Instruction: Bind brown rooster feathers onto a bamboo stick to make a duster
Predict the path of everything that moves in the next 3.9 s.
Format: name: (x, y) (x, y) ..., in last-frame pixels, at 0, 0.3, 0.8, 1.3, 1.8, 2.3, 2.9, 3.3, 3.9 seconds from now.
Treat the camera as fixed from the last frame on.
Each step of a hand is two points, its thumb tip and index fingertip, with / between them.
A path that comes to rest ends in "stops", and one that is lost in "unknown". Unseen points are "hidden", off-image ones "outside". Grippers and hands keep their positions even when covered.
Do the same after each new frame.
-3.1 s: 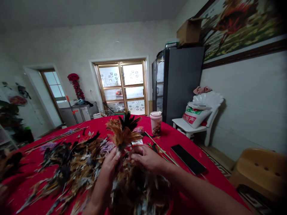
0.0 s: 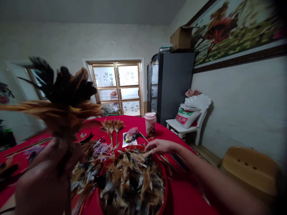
brown and black feather duster on a bamboo stick: hidden (92, 127) (124, 140) (118, 144) (113, 143) (109, 145) (113, 149) (115, 148) (116, 149)
right hand: (151, 153)/(146, 154) (152, 149)/(143, 144) (128, 156)/(124, 153) (128, 165)/(130, 172) (127, 167)/(124, 165) (124, 161)/(128, 159) (126, 159)/(125, 159) (126, 160)/(126, 161) (126, 159)/(127, 161)

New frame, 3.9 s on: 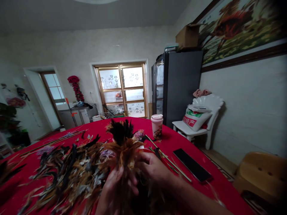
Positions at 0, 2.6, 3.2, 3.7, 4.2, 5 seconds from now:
brown and black feather duster on a bamboo stick: (123, 153) (96, 148) (102, 149) (109, 149) (110, 148) (112, 146)
left hand: (127, 167)/(131, 172) (99, 169)/(100, 164) (106, 165)/(111, 164) (114, 162)/(117, 165) unknown
right hand: (134, 164)/(135, 166) (162, 166)/(158, 171) (164, 169)/(159, 171) (159, 161)/(156, 164) (147, 161)/(147, 165) (127, 184)/(123, 172)

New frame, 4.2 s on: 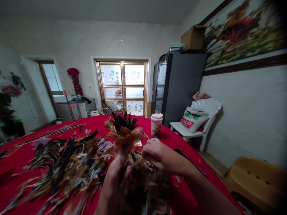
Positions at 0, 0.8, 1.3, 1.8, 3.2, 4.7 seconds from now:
brown and black feather duster on a bamboo stick: (110, 142) (112, 141) (97, 137) hidden hidden (119, 144)
brown rooster feather: hidden hidden hidden hidden (128, 159) (136, 169)
right hand: (147, 158)/(146, 162) (125, 179)/(122, 168) unknown

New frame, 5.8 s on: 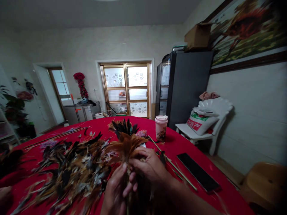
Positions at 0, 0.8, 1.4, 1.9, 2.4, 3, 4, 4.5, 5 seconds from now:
brown and black feather duster on a bamboo stick: (126, 152) (129, 151) (126, 151) (123, 149) (128, 148) (135, 148) (140, 144) stops
thin binding string: hidden hidden hidden (142, 192) (143, 198) (143, 194) (145, 190) (147, 187) (147, 188)
right hand: (131, 161)/(132, 165) (134, 158)/(133, 162) (134, 154)/(136, 157) (134, 166)/(130, 168) (136, 165)/(130, 172) (134, 160)/(132, 166) (134, 151)/(129, 154) (139, 152)/(136, 160) (142, 160)/(136, 162)

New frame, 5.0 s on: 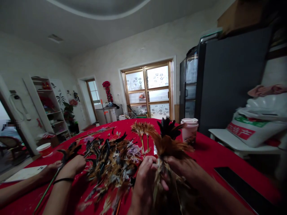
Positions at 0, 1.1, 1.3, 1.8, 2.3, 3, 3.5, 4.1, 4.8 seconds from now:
brown and black feather duster on a bamboo stick: (166, 149) (164, 151) (158, 147) (164, 147) (163, 145) (151, 146) (149, 149) (145, 144) (141, 143)
thin binding string: (178, 196) (178, 197) (182, 198) (192, 200) (190, 202) (188, 203) (177, 191) (166, 178) (170, 183)
left hand: (152, 159)/(160, 164) (160, 166)/(169, 176) (158, 165)/(161, 164) (162, 165)/(163, 160) unknown
right hand: (169, 164)/(162, 166) (167, 161)/(168, 169) (162, 158)/(155, 154) (165, 157)/(164, 160) (165, 157)/(165, 162) (163, 165)/(161, 168) (162, 169)/(161, 173) (181, 175)/(172, 172) outside

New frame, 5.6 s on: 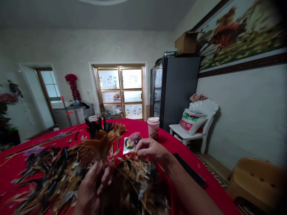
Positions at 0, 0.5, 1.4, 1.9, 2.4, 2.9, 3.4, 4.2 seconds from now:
brown and black feather duster on a bamboo stick: (102, 148) (109, 149) (116, 152) (116, 152) (112, 150) (110, 147) (126, 154) (125, 150)
thin binding string: (132, 185) (122, 190) hidden hidden hidden hidden hidden hidden
brown rooster feather: (134, 154) (132, 148) (118, 149) (117, 149) hidden hidden hidden hidden
left hand: (104, 163)/(105, 166) (112, 163)/(114, 166) (120, 169)/(122, 175) (119, 167)/(122, 174) (116, 167)/(120, 166) (113, 163)/(116, 164) (114, 175)/(118, 174) (116, 168)/(115, 161)
right hand: (136, 156)/(136, 153) (131, 156)/(128, 145) (123, 161)/(119, 158) (124, 157)/(121, 153) (117, 182)/(110, 172) (121, 167)/(117, 173) (121, 176)/(123, 183) (119, 162)/(113, 166)

